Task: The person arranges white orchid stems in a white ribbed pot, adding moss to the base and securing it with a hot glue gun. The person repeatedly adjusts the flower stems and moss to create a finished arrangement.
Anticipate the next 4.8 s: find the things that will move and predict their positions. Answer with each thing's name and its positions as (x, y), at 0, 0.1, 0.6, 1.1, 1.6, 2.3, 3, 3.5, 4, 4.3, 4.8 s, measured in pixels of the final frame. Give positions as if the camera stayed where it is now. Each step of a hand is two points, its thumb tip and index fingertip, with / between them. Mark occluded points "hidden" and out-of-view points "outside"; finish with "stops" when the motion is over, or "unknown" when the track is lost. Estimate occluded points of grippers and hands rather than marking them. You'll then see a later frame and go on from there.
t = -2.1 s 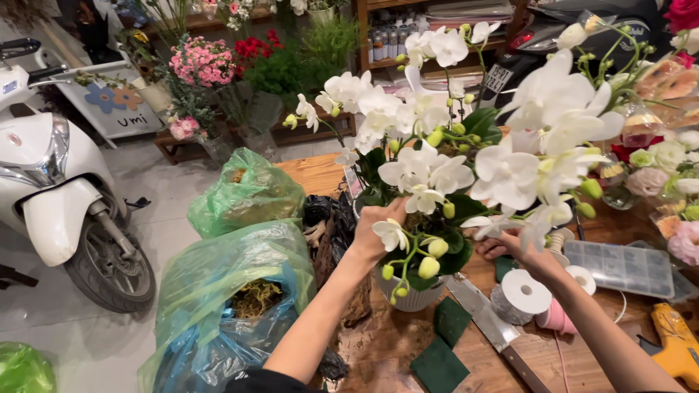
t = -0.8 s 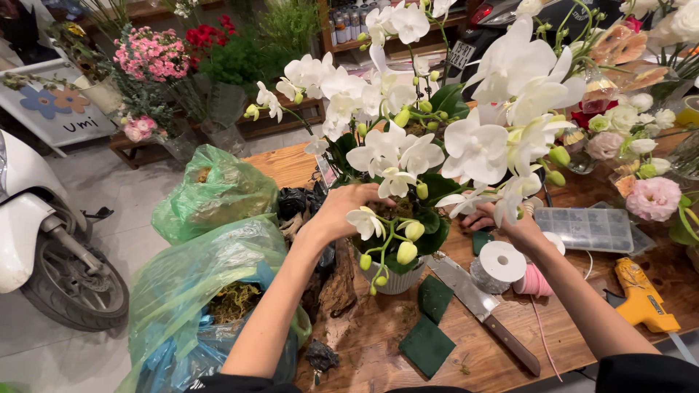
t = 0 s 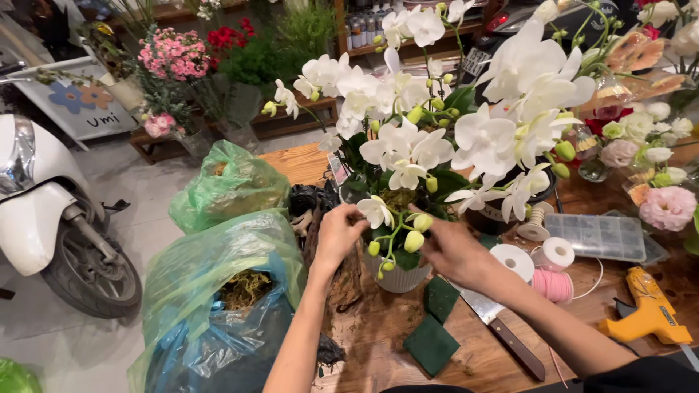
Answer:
left hand: (370, 230)/(366, 224) (367, 223)/(363, 220) (373, 224)/(373, 218) (373, 218)/(369, 217) (369, 213)/(381, 203) (376, 215)/(381, 217) (346, 224)/(368, 221) (380, 262)/(406, 255) (386, 264)/(406, 249) (377, 261)/(410, 256) (401, 220)/(417, 210)
right hand: (431, 254)/(411, 220) (421, 259)/(416, 255) (421, 244)/(416, 238) (426, 249)/(422, 241) (428, 252)/(432, 250) (419, 241)/(429, 248) (436, 253)/(423, 242) (444, 270)/(427, 253) (430, 285)/(416, 256) (435, 274)/(424, 242) (405, 244)/(405, 234)

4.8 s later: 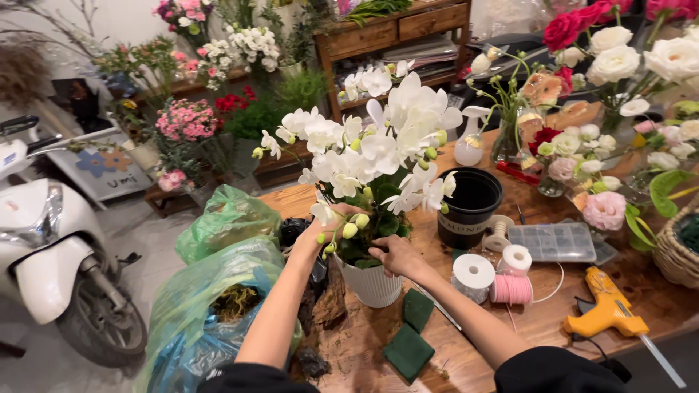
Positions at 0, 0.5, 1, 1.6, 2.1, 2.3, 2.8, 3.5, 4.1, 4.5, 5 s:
left hand: (360, 230)/(374, 222) (359, 221)/(363, 228) (366, 221)/(375, 215) (365, 221)/(368, 201) (377, 226)/(381, 219) (357, 216)/(368, 212) (369, 230)/(381, 222) (372, 225)/(380, 222) (344, 271)/(367, 261) (348, 276)/(366, 265) (337, 274)/(354, 256)
right hand: (370, 254)/(373, 247) (369, 257)/(369, 253) (368, 249)/(378, 244) (379, 257)/(383, 270) (371, 255)/(369, 248) (376, 259)/(372, 254) (375, 248)/(380, 245) (379, 262)/(379, 260) (389, 290)/(381, 261) (392, 285)/(379, 260) (385, 284)/(370, 264)

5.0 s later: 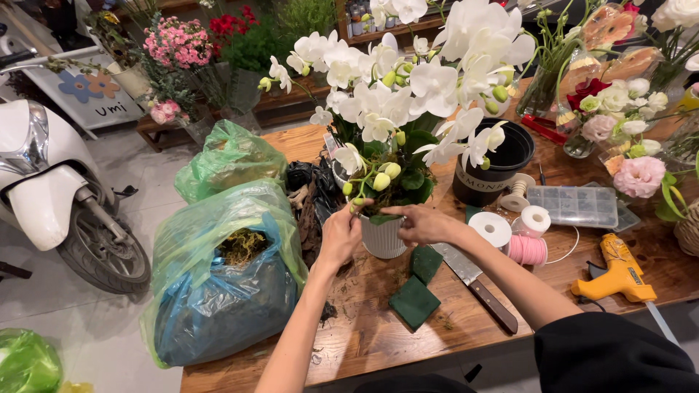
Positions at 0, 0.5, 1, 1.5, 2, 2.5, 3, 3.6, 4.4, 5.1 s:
left hand: (354, 225)/(373, 207) (357, 225)/(381, 216) (360, 234)/(372, 224) (376, 211)/(381, 212) (386, 210)/(389, 208) (375, 215)/(388, 213) (371, 213)/(390, 219) (375, 210)/(390, 201) (247, 255)/(257, 256) (254, 243)/(250, 245)
right hand: (406, 238)/(389, 216) (414, 239)/(396, 212) (409, 232)/(395, 211) (411, 225)/(402, 218) (397, 214)/(394, 211) (412, 218)/(405, 205) (417, 233)/(407, 218) (411, 229)/(398, 208) (425, 225)/(415, 218) (426, 226)/(413, 216)

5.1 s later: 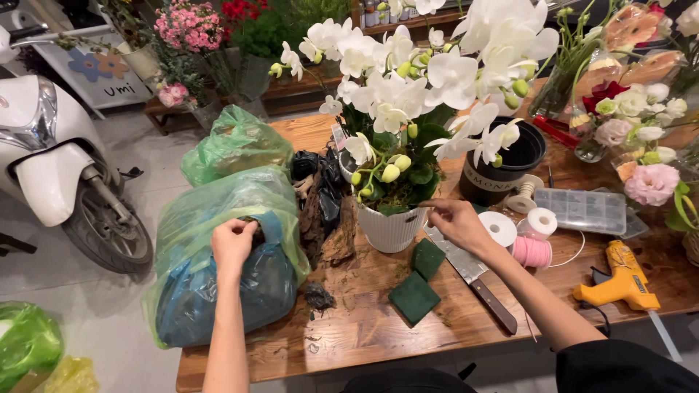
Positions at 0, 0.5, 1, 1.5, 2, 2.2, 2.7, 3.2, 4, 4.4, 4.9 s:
left hand: (259, 227)/(255, 228) (263, 239)/(260, 243) (258, 252)/(256, 255) (252, 260)/(249, 270) (357, 248)/(355, 244) (406, 241)/(404, 236) (414, 224)/(416, 223) (421, 208)/(420, 208) (427, 234)/(421, 217) (429, 232)/(418, 212) (429, 232)/(424, 203)
right hand: (432, 218)/(420, 208) (292, 294)/(262, 275) (258, 249)/(252, 241) (289, 240)/(264, 227) (408, 243)/(401, 243) (439, 216)/(435, 212) (431, 207)/(423, 203) (428, 207)/(424, 204) (424, 220)/(421, 198) (434, 222)/(432, 206) (440, 200)/(437, 192)

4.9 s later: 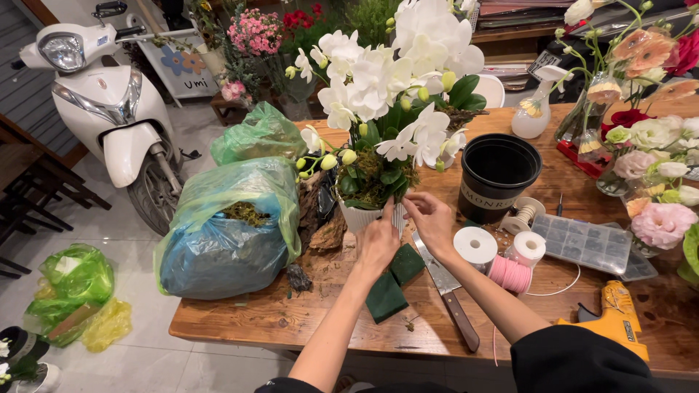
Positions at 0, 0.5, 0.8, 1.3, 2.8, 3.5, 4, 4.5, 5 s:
small dark chunk of bark: (298, 278) (298, 278) (298, 278) (298, 278) (298, 278) (304, 281) (308, 283) (324, 282) (304, 152)
left hand: (393, 233)/(394, 206) (386, 233)/(390, 219) (386, 239)/(387, 216) (394, 221)/(398, 219) (372, 230)/(345, 207) (307, 248)/(317, 241) (322, 286)/(305, 270) (330, 283)/(323, 274) (317, 157)/(312, 155)
right hand: (403, 203)/(403, 196) (393, 201)/(396, 199) (390, 207)/(391, 207) (399, 214)/(399, 203) (405, 192)/(404, 185) (418, 211)/(413, 197) (413, 267)/(408, 262) (407, 262)/(402, 260) (412, 258)/(405, 255)

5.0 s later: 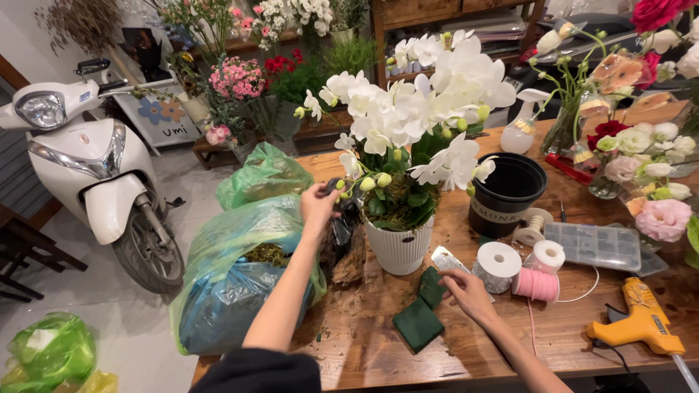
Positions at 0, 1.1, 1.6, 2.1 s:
left hand: (344, 192)/(337, 190) (369, 182)/(357, 179) (367, 186)/(356, 179) (369, 190)/(355, 180)
right hand: (447, 281)/(438, 279) (471, 288)/(459, 285) stops

